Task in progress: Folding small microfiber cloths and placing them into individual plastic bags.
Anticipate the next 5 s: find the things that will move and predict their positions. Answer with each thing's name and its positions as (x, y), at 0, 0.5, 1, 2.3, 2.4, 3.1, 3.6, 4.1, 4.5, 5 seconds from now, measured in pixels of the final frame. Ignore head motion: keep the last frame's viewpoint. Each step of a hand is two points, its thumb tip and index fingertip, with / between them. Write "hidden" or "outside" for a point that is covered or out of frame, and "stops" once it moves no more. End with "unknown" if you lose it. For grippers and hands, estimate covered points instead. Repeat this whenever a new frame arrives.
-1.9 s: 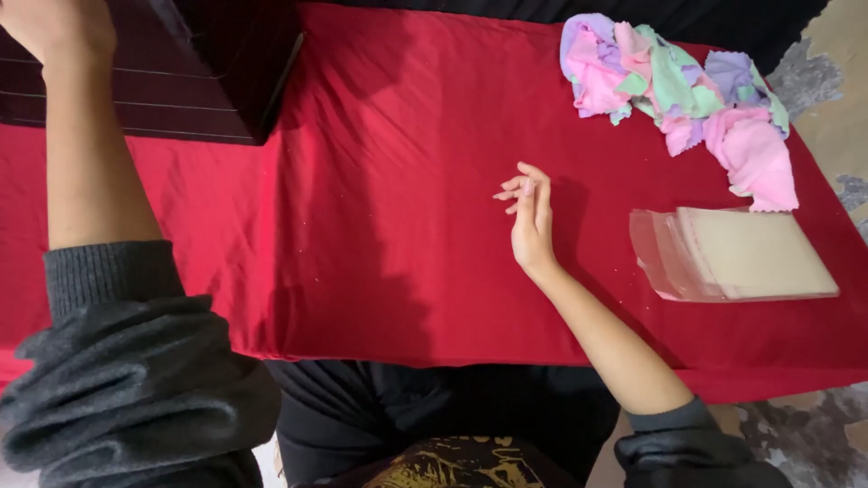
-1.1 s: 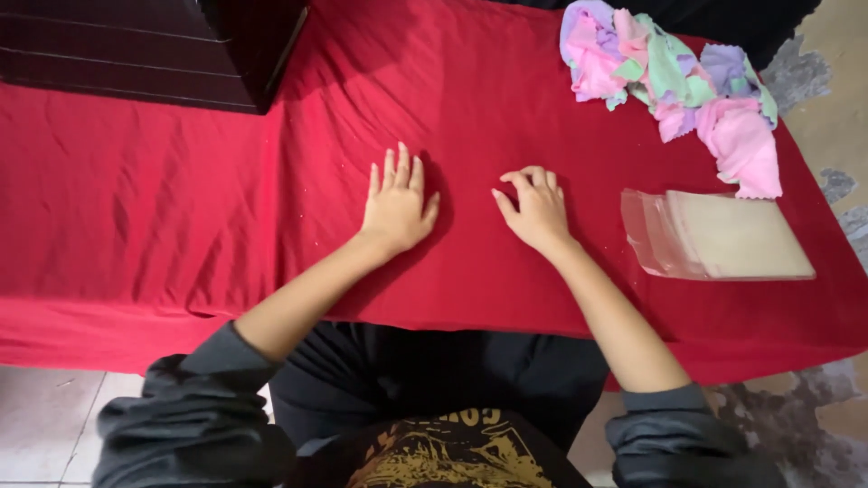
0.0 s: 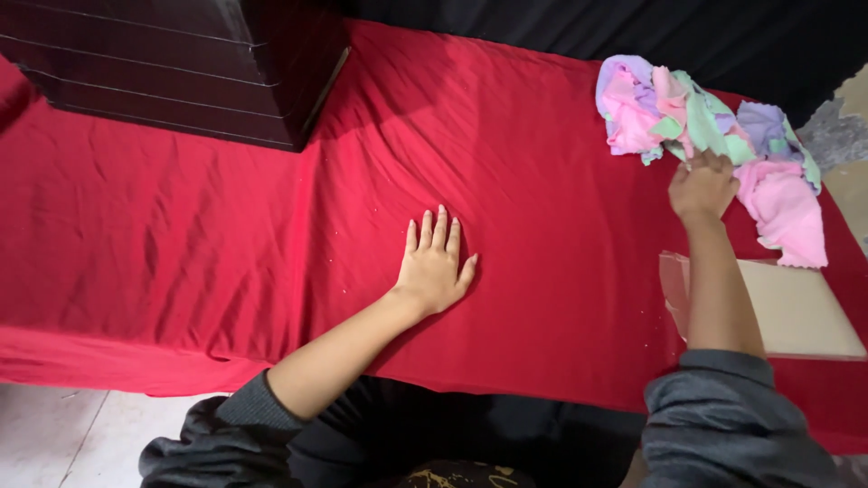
green and lavender microfiber cloth: (705, 122) (695, 129) (616, 187) (502, 230) (501, 228) (502, 213) (504, 237) (507, 253) stops
left hand: (475, 257)/(455, 219) (477, 251)/(457, 214) (479, 245)/(466, 217) (480, 249)/(479, 243) (465, 223)/(466, 218) (468, 294)/(460, 265) (421, 281)/(419, 286) (435, 297)/(422, 289) (464, 246)/(455, 210) (467, 245)/(449, 206)
right hand: (684, 163)/(696, 155) (674, 184)/(665, 168) (556, 236)/(545, 231) (548, 224)/(548, 214) (559, 220)/(562, 213) (594, 225)/(595, 212) (614, 291)/(612, 286) (612, 325)/(606, 315) (524, 249)/(518, 228) (545, 231)/(559, 206)

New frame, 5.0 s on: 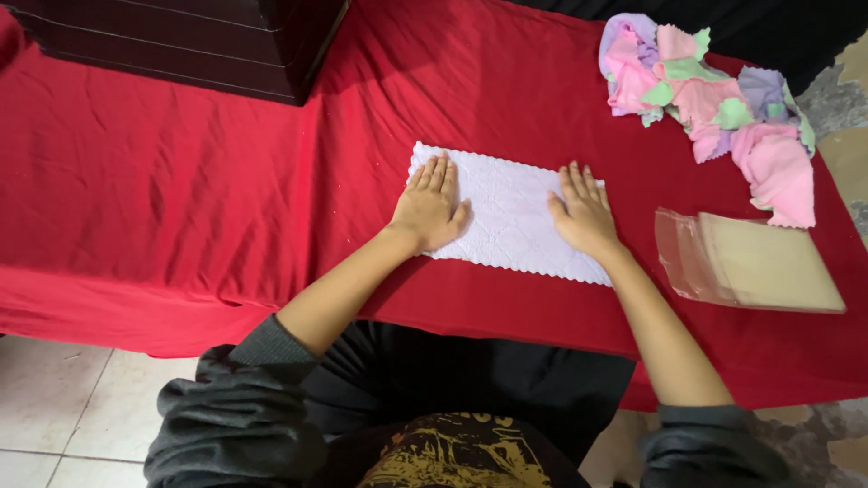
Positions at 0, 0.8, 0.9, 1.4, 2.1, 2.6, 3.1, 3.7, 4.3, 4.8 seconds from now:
right hand: (548, 195)/(561, 170) (503, 226)/(498, 201) (511, 231)/(510, 202) (579, 240)/(590, 217) (538, 205)/(526, 177) (580, 206)/(605, 191) (514, 231)/(518, 200) (580, 234)/(593, 218) (517, 221)/(510, 184) (555, 197)/(571, 175)

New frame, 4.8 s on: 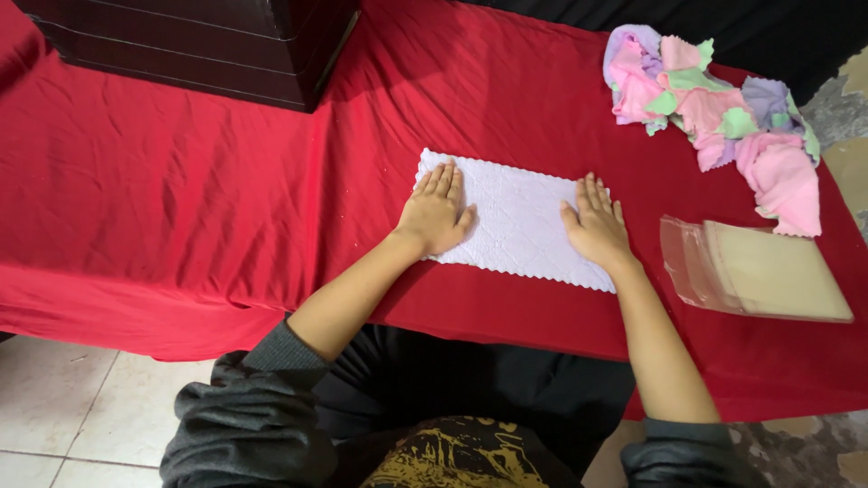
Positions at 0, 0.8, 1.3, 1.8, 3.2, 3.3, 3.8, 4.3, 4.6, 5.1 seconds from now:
left hand: (475, 212)/(457, 174) (489, 212)/(468, 173) (511, 206)/(511, 171) (449, 182)/(439, 151) (437, 210)/(439, 177) (454, 206)/(457, 171) (503, 204)/(511, 178) (443, 183)/(428, 152) (521, 224)/(513, 185) (491, 225)/(487, 191)

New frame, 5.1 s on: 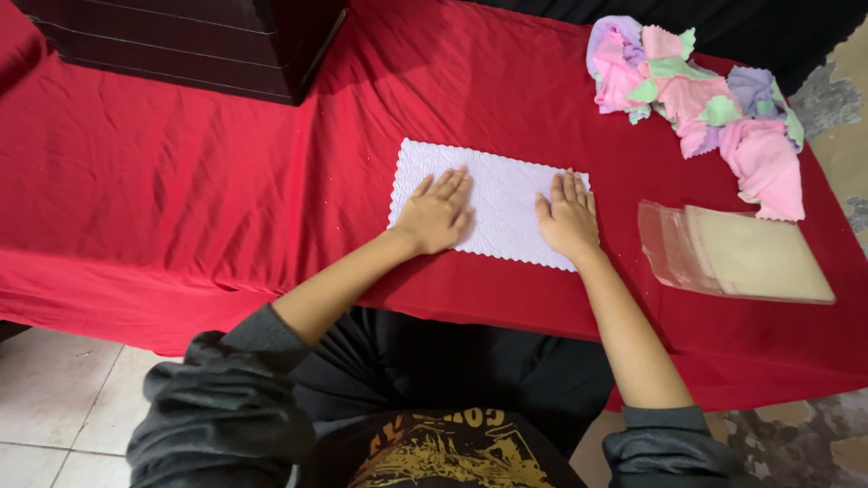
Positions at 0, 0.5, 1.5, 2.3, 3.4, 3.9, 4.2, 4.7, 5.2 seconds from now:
green and lavender microfiber cloth: (491, 203) (491, 203) (491, 203) (491, 203) (497, 197) (515, 257) (501, 241) (490, 211) (486, 221)
left hand: (472, 212)/(469, 180) (431, 189)/(413, 153) (444, 177)/(440, 149) (399, 243)/(417, 225) (395, 216)/(408, 205) (369, 225)/(386, 210) (383, 177)/(392, 168) (407, 150)/(410, 141) (396, 158)/(400, 140)
right hand: (537, 196)/(557, 178) (536, 197)/(556, 177) (541, 196)/(556, 178) (601, 279)/(592, 259) (617, 261)/(607, 253) (679, 274)/(677, 258) (666, 226)/(663, 213) (599, 184)/(593, 167) (588, 184)/(586, 172)

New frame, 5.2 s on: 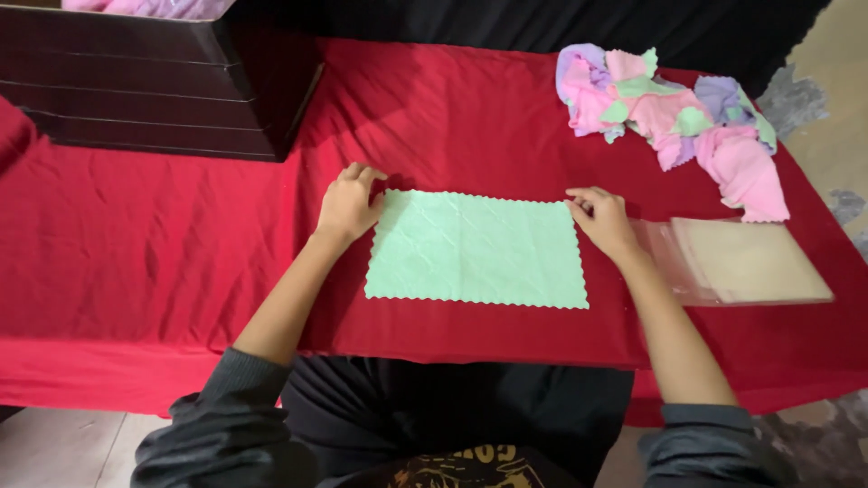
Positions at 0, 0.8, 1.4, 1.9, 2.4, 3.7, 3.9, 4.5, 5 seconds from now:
left hand: (382, 198)/(384, 180) (453, 227)/(444, 196) (448, 227)/(436, 194) stops
right hand: (571, 203)/(567, 191) (507, 224)/(512, 198) (547, 220)/(562, 202) (510, 235)/(523, 208) (499, 249)/(507, 222) (526, 219)/(527, 193) (542, 216)/(555, 196) (501, 250)/(502, 222) (545, 238)/(548, 227)

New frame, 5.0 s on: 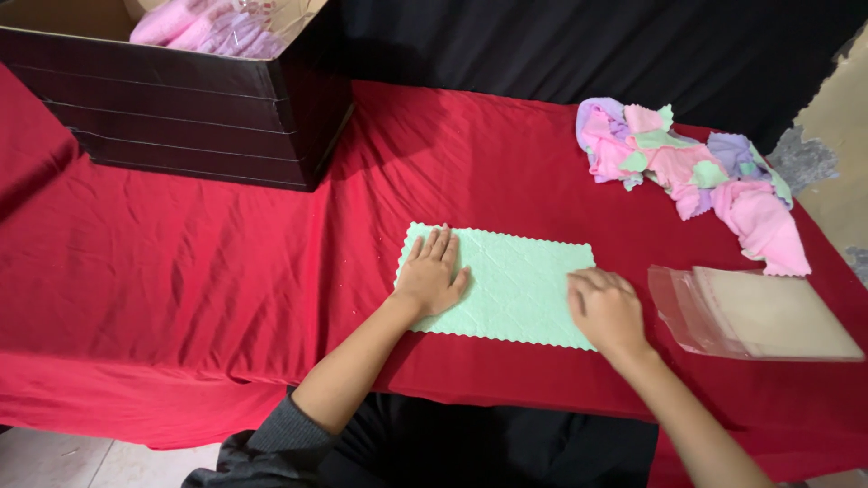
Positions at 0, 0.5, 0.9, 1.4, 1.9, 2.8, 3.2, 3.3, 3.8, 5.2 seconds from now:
left hand: (468, 272)/(454, 239) (468, 273)/(454, 239) (468, 274)/(454, 239) (469, 273)/(454, 239) (505, 277)/(499, 244) (423, 251)/(415, 224) (506, 303)/(507, 268) (504, 303)/(504, 270) (450, 290)/(449, 259) (441, 251)/(427, 226)
right hand: (564, 291)/(567, 279) (521, 286)/(515, 254) (558, 268)/(571, 248) (535, 272)/(545, 249) (537, 271)/(555, 250) stops

